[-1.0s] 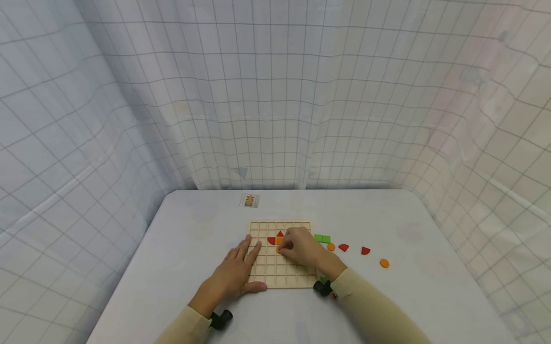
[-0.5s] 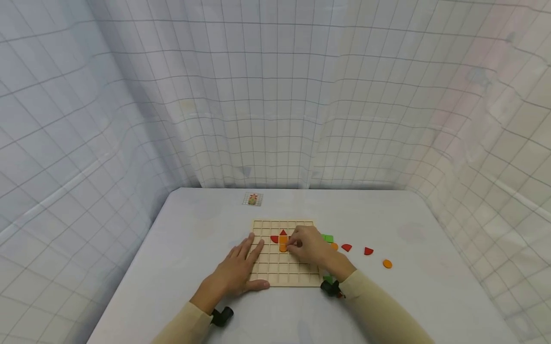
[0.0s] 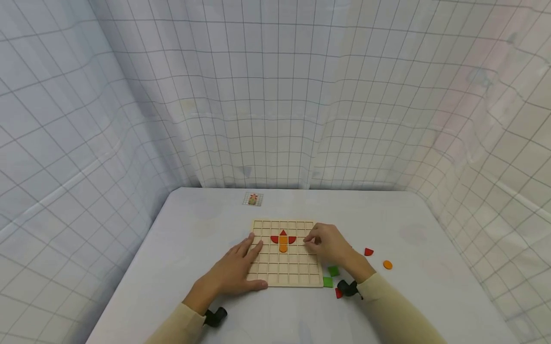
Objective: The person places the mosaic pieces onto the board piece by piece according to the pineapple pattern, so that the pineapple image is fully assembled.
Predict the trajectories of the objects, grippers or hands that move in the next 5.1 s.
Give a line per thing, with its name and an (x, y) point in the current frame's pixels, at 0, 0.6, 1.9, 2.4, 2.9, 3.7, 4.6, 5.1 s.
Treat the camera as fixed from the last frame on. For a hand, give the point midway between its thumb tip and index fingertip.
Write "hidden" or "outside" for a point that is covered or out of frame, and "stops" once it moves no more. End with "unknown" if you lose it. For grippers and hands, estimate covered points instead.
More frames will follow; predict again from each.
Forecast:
red quarter-circle tile: hidden hidden (345, 245) (333, 245) (318, 245) (298, 247) (294, 248) (292, 249)
right hand: (296, 244) (326, 245) (335, 247) (322, 248) (307, 248) (286, 252) stops

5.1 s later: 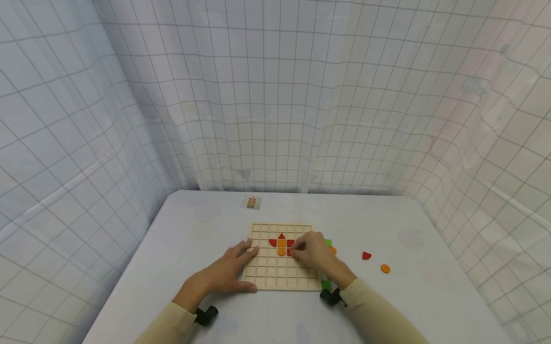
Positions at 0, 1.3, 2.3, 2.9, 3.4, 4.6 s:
red quarter-circle tile: (366, 256) (366, 256) (366, 256) (367, 256) (365, 253) (341, 244)
right hand: (281, 253) (312, 242) (360, 258) (357, 259) (353, 257) (328, 247)

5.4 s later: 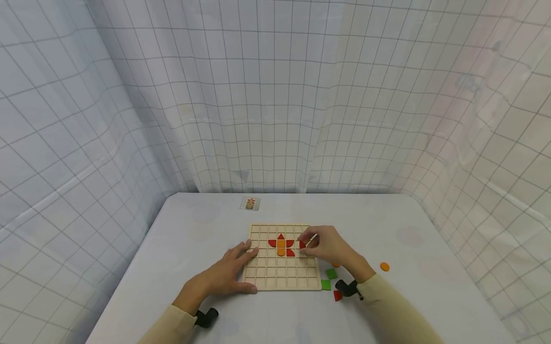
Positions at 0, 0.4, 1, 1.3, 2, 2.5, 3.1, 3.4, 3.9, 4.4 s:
red quarter-circle tile: (302, 245) (289, 245) (277, 249) (273, 248) (272, 253) stops
right hand: (292, 248) (276, 248) (266, 249) (264, 245) (262, 251) (262, 251) (288, 241) (304, 239) (311, 241) (311, 242)

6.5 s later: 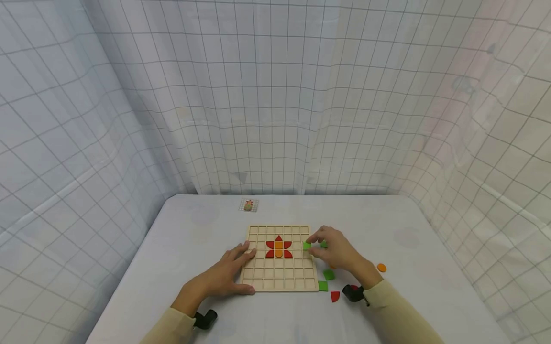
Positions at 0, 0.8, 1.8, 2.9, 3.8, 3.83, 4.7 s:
green square tile: (307, 246) (285, 261) (280, 263) stops
right hand: (298, 248) (276, 262) (273, 265) (287, 256) (318, 249) stops

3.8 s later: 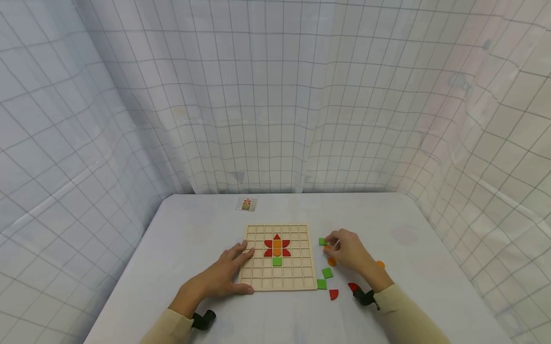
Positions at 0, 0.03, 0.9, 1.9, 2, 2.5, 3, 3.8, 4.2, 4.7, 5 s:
orange round tile: (327, 248) (327, 249) (327, 249) (312, 250) (310, 251) (296, 259) (289, 262) stops
right hand: (316, 248) (316, 248) (318, 251) (305, 251) (302, 252) (288, 260) (280, 264) (278, 263) (286, 263) (306, 261) (314, 260)

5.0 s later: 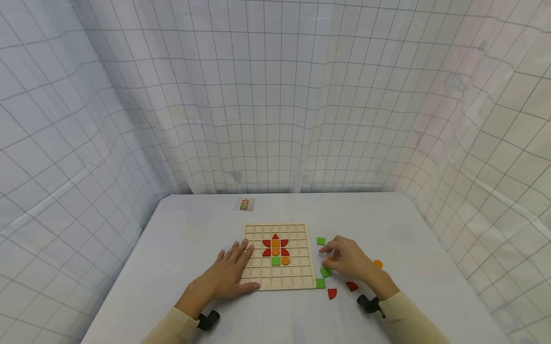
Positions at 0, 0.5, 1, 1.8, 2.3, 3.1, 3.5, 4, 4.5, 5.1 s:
orange round tile: hidden (330, 260) (330, 261) (326, 256) (304, 256) (275, 261) (269, 261) stops
right hand: (313, 260) (319, 262) (320, 262) (316, 258) (294, 256) (266, 262) (260, 263) (257, 263) (265, 259) (290, 252)

